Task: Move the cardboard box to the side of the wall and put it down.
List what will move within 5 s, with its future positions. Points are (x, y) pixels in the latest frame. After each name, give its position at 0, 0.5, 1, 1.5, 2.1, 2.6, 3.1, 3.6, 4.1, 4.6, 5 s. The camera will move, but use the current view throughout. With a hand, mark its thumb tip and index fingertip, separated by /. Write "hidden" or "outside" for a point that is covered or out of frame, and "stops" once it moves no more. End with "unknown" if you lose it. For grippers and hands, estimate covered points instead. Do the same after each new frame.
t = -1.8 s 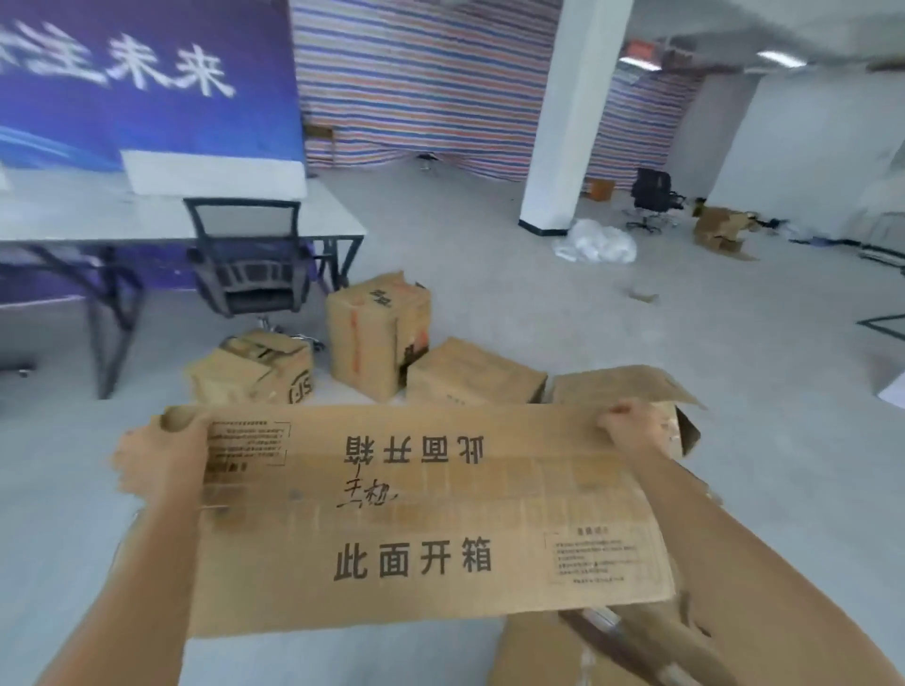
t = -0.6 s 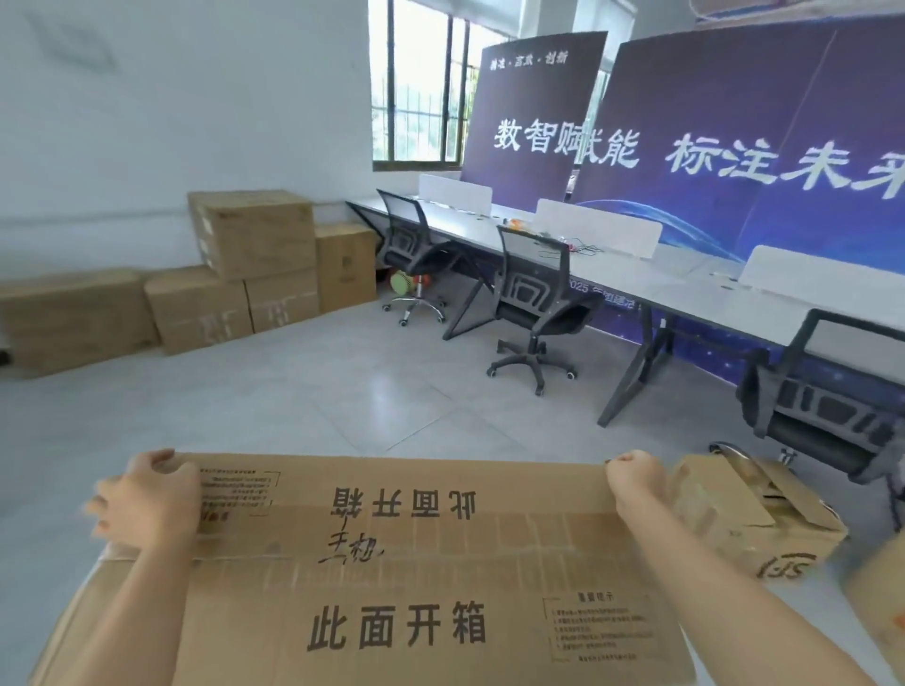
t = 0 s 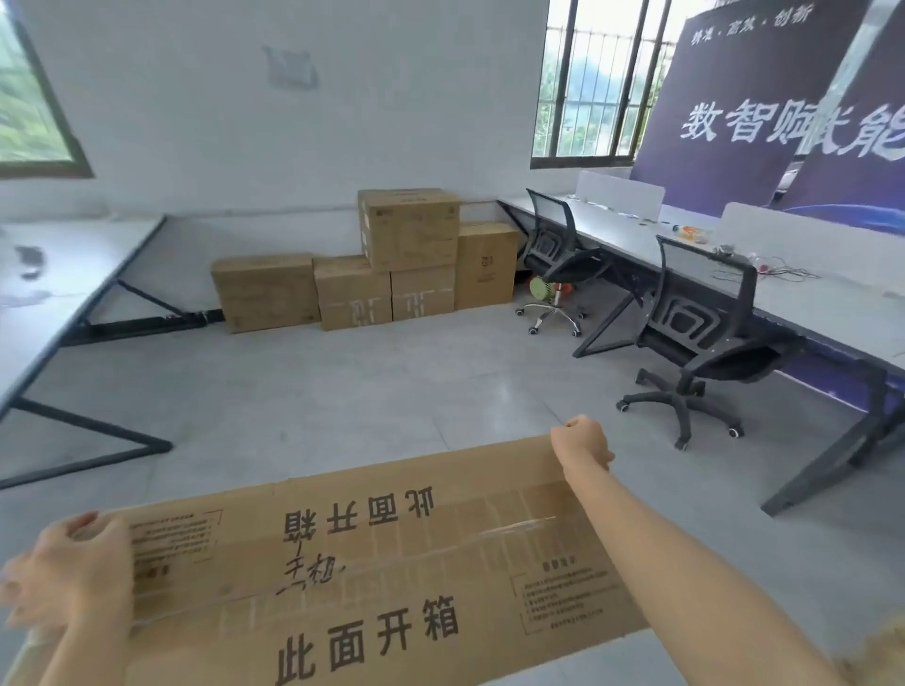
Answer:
large cardboard box with handwriting on its taped top: (365, 577) (324, 430) (298, 349) (265, 305) (224, 262) (245, 241) (240, 231) (239, 228) (244, 233) (246, 247) (255, 253)
right hand: (566, 435)/(563, 435) (479, 357)/(477, 357) (429, 310)/(424, 313) (356, 276)/(355, 278) (314, 249)/(313, 250) (314, 235)/(314, 237) (301, 226)/(301, 228) (297, 227)/(297, 227) (293, 233)/(292, 233) (294, 248)/(293, 248) (304, 255)/(303, 255)

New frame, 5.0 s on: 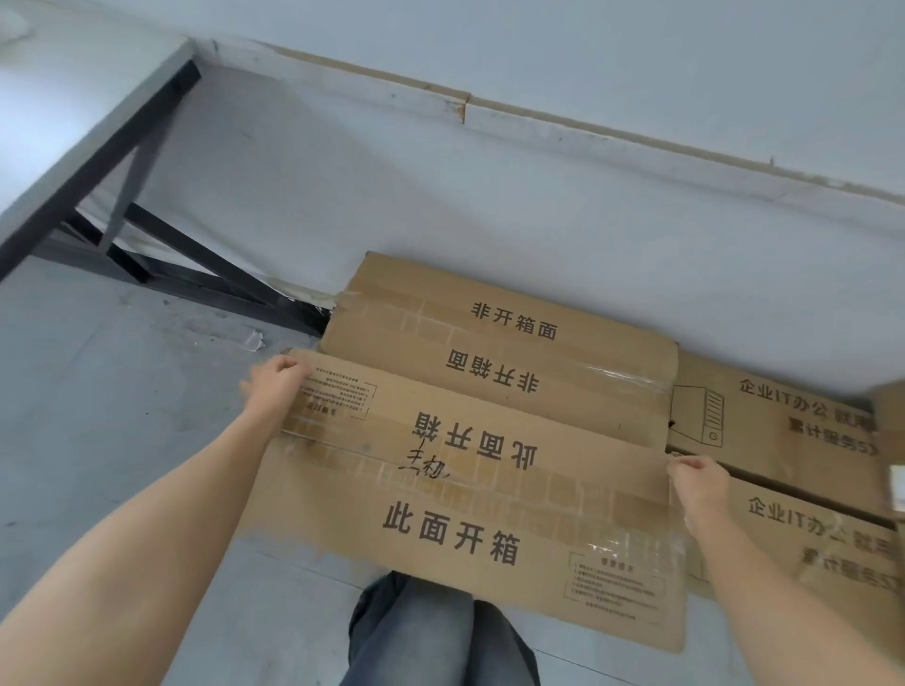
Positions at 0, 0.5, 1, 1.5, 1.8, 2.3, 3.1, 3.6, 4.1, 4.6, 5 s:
large cardboard box with handwriting on its taped top: (464, 488) (463, 460) (468, 476) (524, 605) (524, 605) (524, 605) hidden hidden hidden hidden hidden
left hand: (311, 367)/(310, 370) (380, 449)/(359, 395) (376, 527)/(378, 468) (514, 442)/(506, 382) (838, 490)/(811, 423) outside unknown
right hand: (675, 471)/(670, 463) (596, 477)/(622, 460) (586, 567)/(608, 512) (837, 603)/(884, 531) outside unknown

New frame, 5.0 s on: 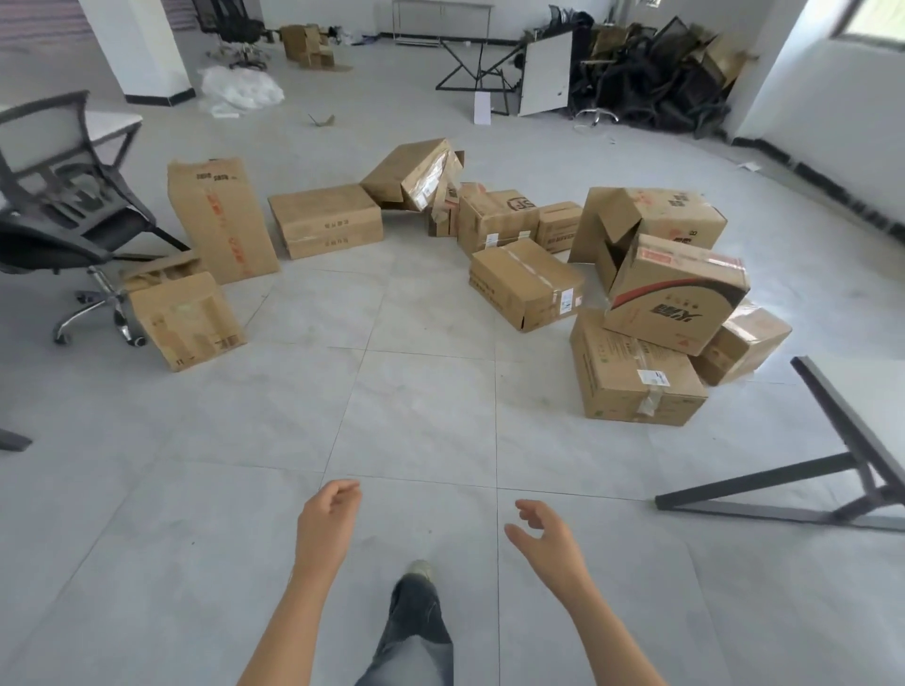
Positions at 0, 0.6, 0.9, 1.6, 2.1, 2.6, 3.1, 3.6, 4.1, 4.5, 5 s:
taped cardboard box with computer tower drawing: (526, 283) (526, 283) (526, 283) (526, 283) (526, 283) (526, 283) (526, 283) (526, 283) (523, 281) (519, 276) (513, 268)
left hand: (358, 490)/(365, 484) (434, 282)/(439, 283) (461, 228)/(466, 228) (457, 180)/(458, 184) (481, 159)/(483, 161) (496, 148)/(498, 152) (495, 200)/(497, 203) (485, 252)/(486, 251) (482, 258)/(477, 259) (484, 242)/(485, 242) (495, 214)/(494, 217)
right hand: (507, 527)/(512, 504) (523, 326)/(530, 318) (535, 260)/(540, 256) (511, 207)/(517, 208) (521, 188)/(529, 189) (533, 178)/(542, 180) (523, 234)/(532, 239) (521, 291)/(537, 296) (519, 297)/(531, 304) (531, 281)/(538, 285) (546, 250)/(546, 254)

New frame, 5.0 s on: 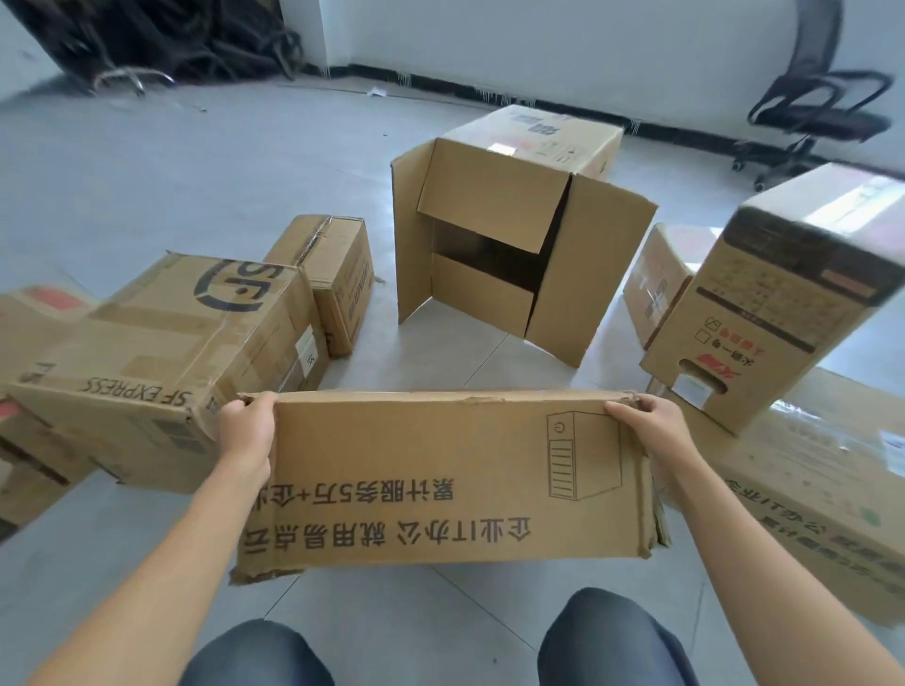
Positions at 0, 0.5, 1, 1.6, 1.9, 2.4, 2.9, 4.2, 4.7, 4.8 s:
taped cardboard box with computer tower drawing: (445, 478) (506, 492) (863, 309) outside hidden hidden hidden hidden hidden hidden
left hand: (272, 395)/(276, 406) (233, 257)/(203, 251) outside outside unknown
right hand: (606, 403)/(603, 410) (791, 331)/(786, 352) unknown

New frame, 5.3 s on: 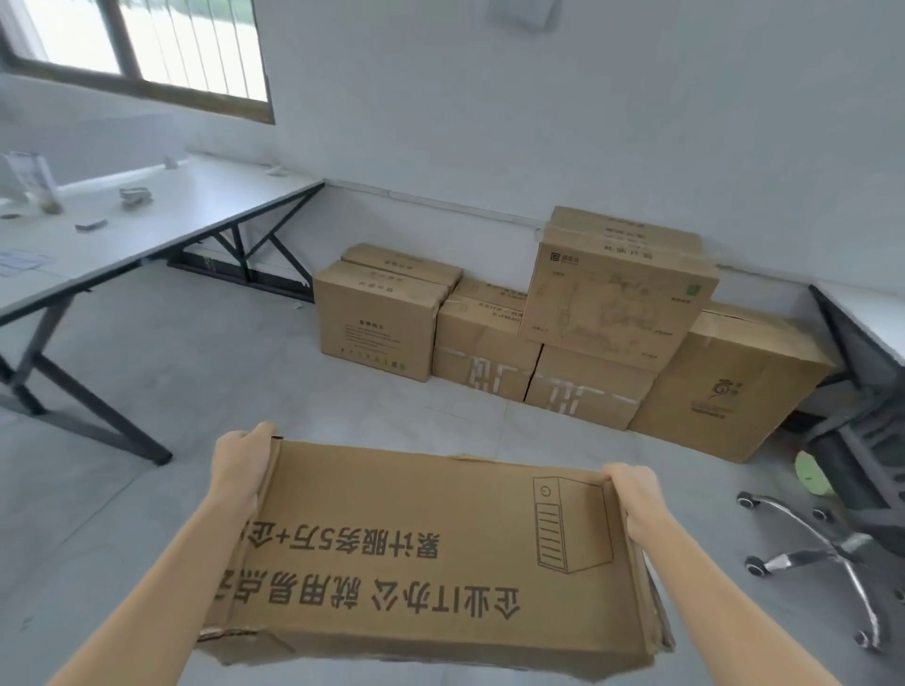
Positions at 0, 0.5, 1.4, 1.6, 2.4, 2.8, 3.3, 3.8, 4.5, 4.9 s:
taped cardboard box with computer tower drawing: (436, 554) (397, 373) (438, 250) (446, 227) (480, 205) (491, 208) (493, 213) (494, 213) (489, 201) (484, 202)
left hand: (269, 428)/(256, 441) (285, 308)/(282, 312) (376, 204)/(376, 204) (387, 185)/(389, 186) (439, 181)/(442, 180) (454, 183)/(455, 183) (465, 196)/(451, 194) (473, 196)/(464, 192) (470, 202)/(468, 201) (474, 220)/(475, 223)
right hand: (605, 480)/(611, 484) (506, 344)/(514, 335) (508, 240)/(511, 244) (512, 218)/(514, 219) (534, 200)/(540, 206) (543, 203)/(551, 206) (536, 199)/(534, 200) (516, 218)/(527, 214) (517, 214)/(526, 214) (510, 229)/(516, 230)

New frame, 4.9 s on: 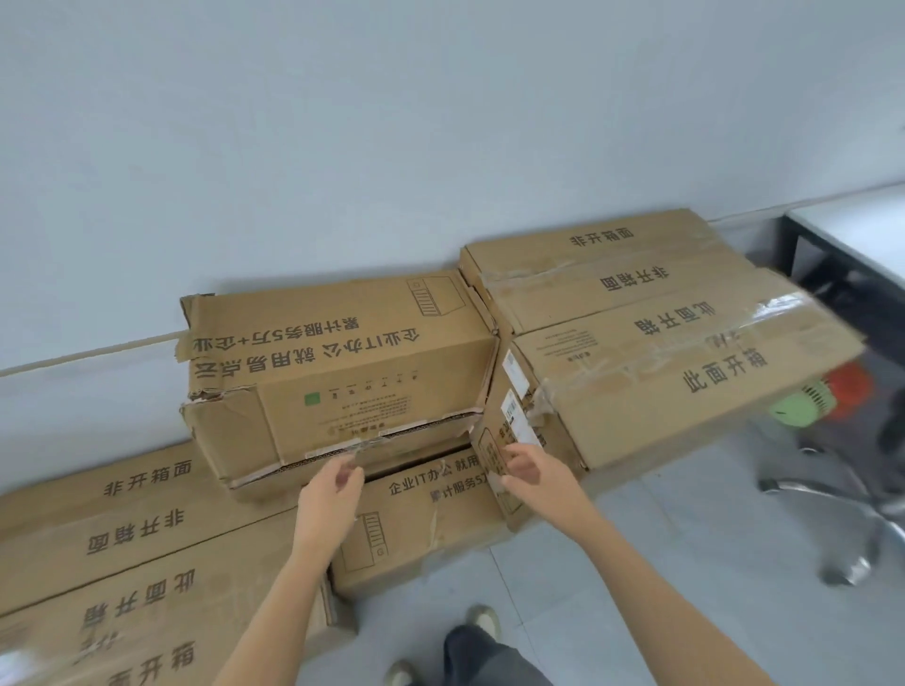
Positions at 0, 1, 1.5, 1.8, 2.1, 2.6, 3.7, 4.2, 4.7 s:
left hand: (357, 466)/(355, 453) outside unknown
right hand: (500, 476)/(501, 446) outside unknown

